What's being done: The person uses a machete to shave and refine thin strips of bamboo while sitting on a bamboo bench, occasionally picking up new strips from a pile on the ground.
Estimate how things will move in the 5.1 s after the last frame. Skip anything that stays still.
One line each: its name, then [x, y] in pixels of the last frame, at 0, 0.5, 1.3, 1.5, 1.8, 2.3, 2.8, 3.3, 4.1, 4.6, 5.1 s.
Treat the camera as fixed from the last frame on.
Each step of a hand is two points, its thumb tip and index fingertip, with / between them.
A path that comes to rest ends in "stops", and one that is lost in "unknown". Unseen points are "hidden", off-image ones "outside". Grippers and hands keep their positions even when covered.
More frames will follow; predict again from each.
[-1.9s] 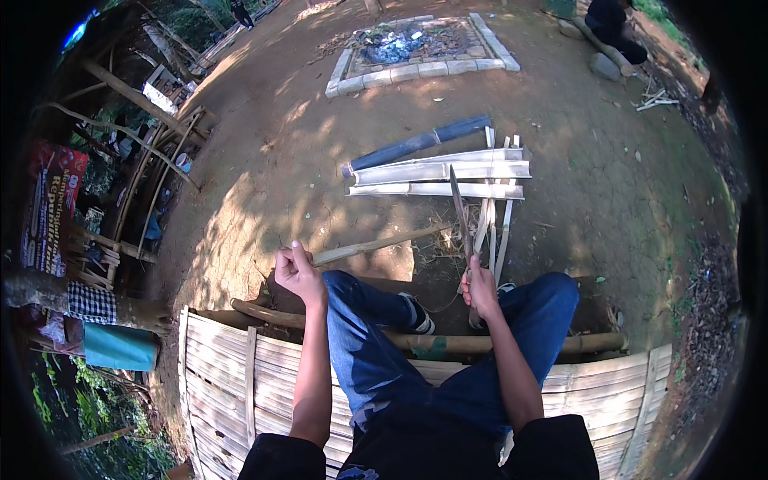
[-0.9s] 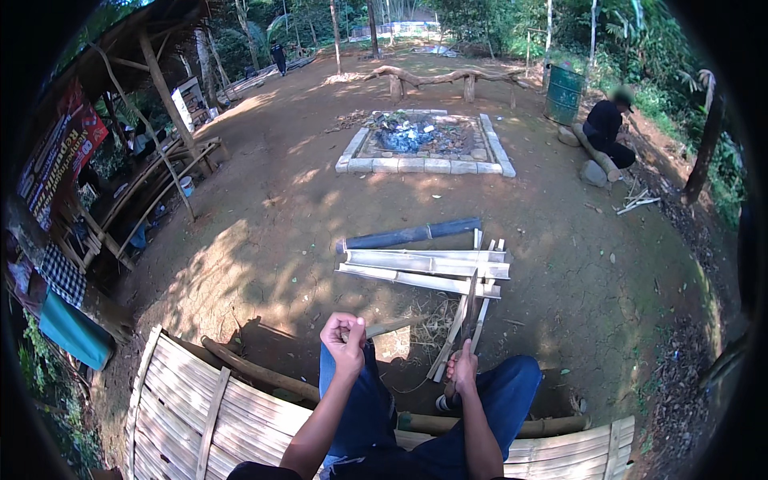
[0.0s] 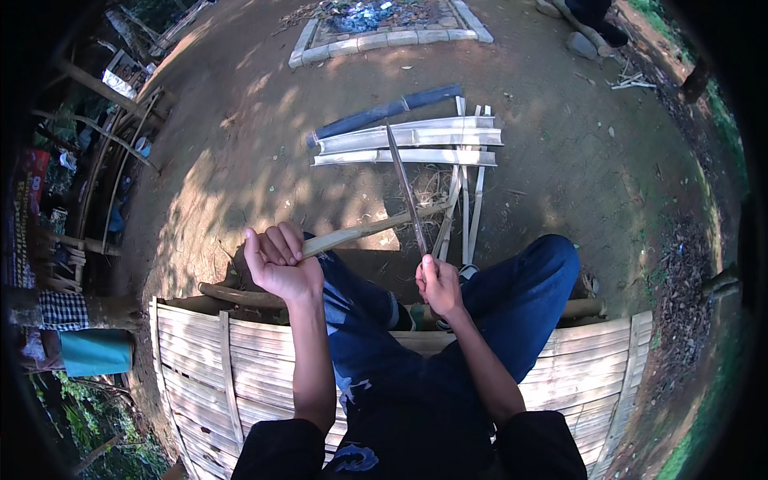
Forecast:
machete with dark blade: [412, 210] [324, 244] [354, 230] [365, 225] [340, 239] [345, 228] [325, 241] [287, 264] [327, 250] [345, 229] [336, 222]
long thin bamboo strip: [362, 230] [377, 239] [381, 228] [379, 229] [378, 226] [384, 226] [369, 241] [359, 246] [345, 221] [360, 212] [362, 212]
left hand: [242, 231]/[271, 267] [244, 267]/[275, 296] [236, 255]/[262, 288] [230, 262]/[260, 290] [222, 262]/[261, 283] [224, 276]/[284, 294] [227, 281]/[266, 310] [217, 277]/[256, 304] [235, 234]/[253, 239] [259, 229]/[280, 207] [261, 226]/[300, 233]
right hand: [423, 256]/[419, 280] [357, 292]/[368, 302] [378, 266]/[385, 277] [380, 261]/[385, 277] [366, 276]/[374, 284] [376, 272]/[380, 284] [362, 287]/[366, 298] [337, 303]/[349, 309] [355, 291]/[360, 303] [374, 274]/[380, 289] [363, 273]/[367, 298]

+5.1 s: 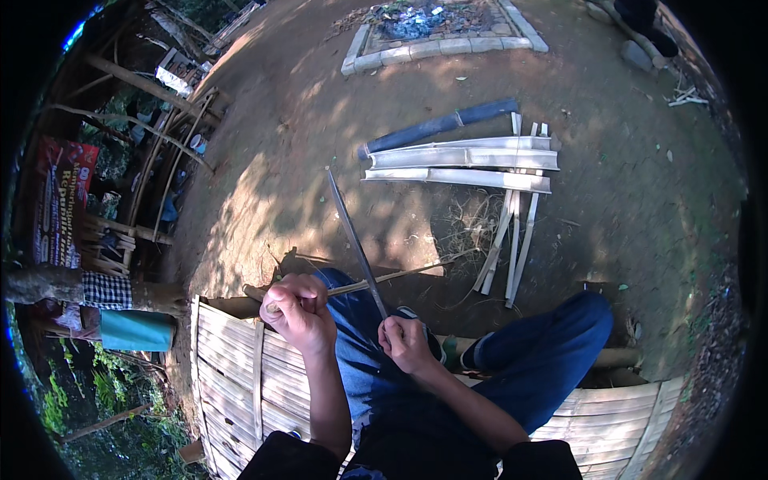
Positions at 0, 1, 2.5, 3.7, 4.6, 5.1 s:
machete with dark blade: [365, 264] [359, 284] [360, 278] [372, 284] [341, 295] [368, 281]
long thin bamboo strip: [372, 281] [377, 280] [372, 285] [374, 302] stops
left hand: [266, 294]/[309, 296] [234, 297]/[278, 296] [231, 299]/[276, 302] [230, 335]/[271, 340] [235, 327]/[278, 341] [232, 321]/[269, 333]
right hand: [386, 320]/[388, 342] [379, 331]/[387, 343] [384, 323]/[388, 341] [391, 319]/[397, 338] [376, 335]/[385, 345] [385, 322]/[392, 339]

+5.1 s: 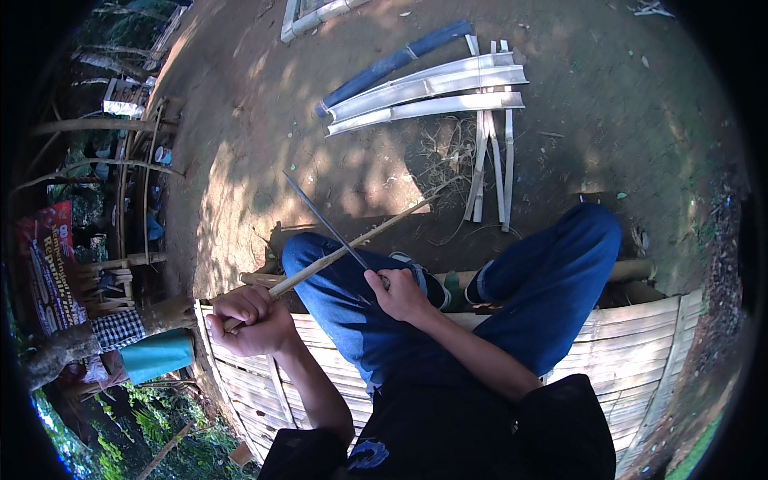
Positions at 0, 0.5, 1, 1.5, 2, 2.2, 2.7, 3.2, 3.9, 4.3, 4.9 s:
machete with dark blade: [338, 238] [329, 251] [342, 232] [386, 204] [456, 125] [468, 92] [395, 43] [295, 265] [329, 268] [330, 271] [333, 158]
long thin bamboo strip: [336, 254] [337, 253] [354, 249] [327, 256] [367, 220] [393, 188] [404, 100] [298, 51] [345, 60] [356, 62] [342, 91]
left hand: [202, 320]/[240, 322] [206, 322]/[240, 322] [220, 312]/[256, 313] [187, 349]/[220, 353] [212, 381]/[231, 383] [269, 400]/[273, 384] [353, 287]/[361, 293] [316, 241]/[340, 258] [333, 254]/[355, 273] [331, 258]/[351, 282] [318, 264]/[348, 299]
right hand: [365, 276]/[379, 291] [363, 288]/[375, 298] [373, 271]/[382, 285] [402, 242]/[401, 268] [433, 154]/[413, 164] [428, 139]/[423, 137] [387, 154]/[389, 152] [361, 253]/[385, 206] [374, 252]/[405, 205] [376, 253]/[401, 205] [383, 217]/[401, 191]

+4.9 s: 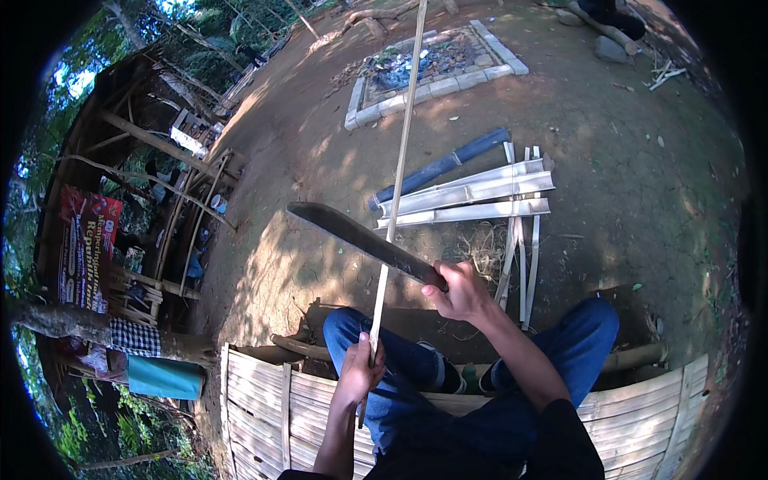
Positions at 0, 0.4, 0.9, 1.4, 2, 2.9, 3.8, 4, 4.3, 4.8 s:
machete with dark blade: [384, 252] [353, 327] [338, 337] [354, 331] [358, 340] [370, 276] [366, 295] [363, 337] [351, 338] [362, 342]
long thin bamboo strip: [396, 202] [401, 184] [402, 188] [410, 190] [422, 188] [419, 197] [408, 191] [418, 195] [401, 193] [422, 197]
left hand: [359, 328]/[377, 361] [363, 333]/[367, 335] [374, 342]/[376, 350] [367, 347]/[373, 357] [370, 350]/[373, 337] [370, 335]/[379, 366] [357, 346]/[364, 380] [355, 347]/[362, 379] [354, 341]/[364, 372] [359, 351]/[368, 380]
right hand: [414, 300]/[431, 284] [396, 335]/[419, 308] [387, 340]/[412, 314] [399, 327]/[422, 299] [398, 342]/[423, 309] [404, 320]/[430, 299] [406, 322]/[431, 303] [406, 334]/[430, 302] [399, 339]/[423, 311] [405, 330]/[430, 300]

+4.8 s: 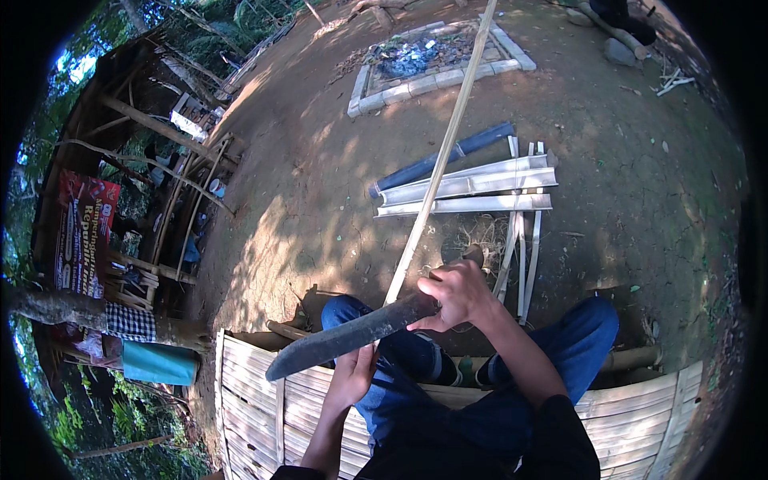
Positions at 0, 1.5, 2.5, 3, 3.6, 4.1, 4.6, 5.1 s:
machete with dark blade: [367, 328] [355, 328] [360, 318] [363, 340] [376, 284] [357, 294] [351, 326] [367, 282]
long thin bamboo strip: [436, 182] [437, 173] [443, 174] [452, 169] [411, 169] [447, 170] [430, 174] [431, 178]
left hand: [364, 337]/[371, 367] [376, 319]/[376, 323] [380, 324]/[373, 341] [375, 336]/[373, 336] [363, 313]/[361, 328] [377, 322]/[377, 343] [374, 320]/[371, 334] [376, 327]/[370, 343]
right hand: [412, 318]/[439, 288] [402, 324]/[431, 296] [409, 315]/[437, 284] [404, 331]/[431, 298] [422, 287]/[453, 266] [410, 307]/[440, 284] [400, 322]/[427, 295] [411, 297]/[443, 277]

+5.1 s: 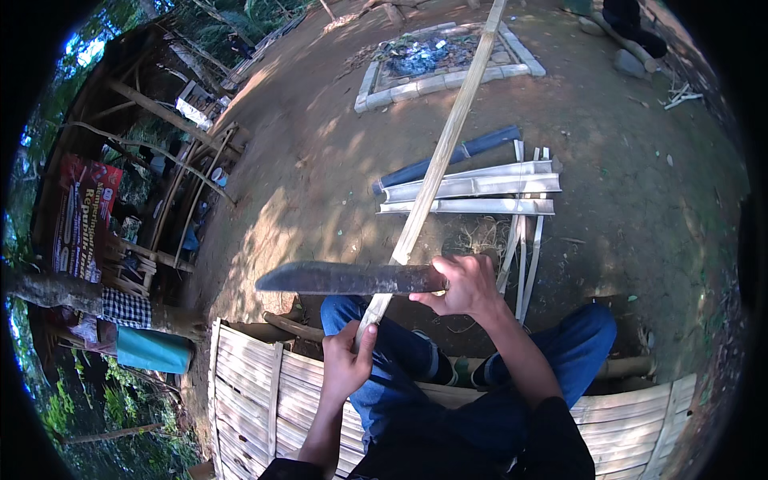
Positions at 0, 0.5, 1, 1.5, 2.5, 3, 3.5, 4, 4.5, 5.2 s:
machete with dark blade: [366, 280] [357, 296] [359, 297] [394, 224] [366, 260] [359, 284] [356, 283] [356, 299] [373, 267] [356, 313]
left hand: [373, 324]/[367, 341] [375, 324]/[367, 339] [375, 321]/[366, 331] [380, 324]/[372, 339] [374, 324]/[365, 334] stops
right hand: [410, 296]/[442, 277] [404, 307]/[437, 283] [405, 314]/[436, 287] [421, 280]/[447, 272] [408, 300]/[436, 285] [403, 308]/[431, 288] [399, 311]/[426, 289] [405, 305]/[432, 281] [418, 289]/[447, 273] [406, 308]/[436, 280]

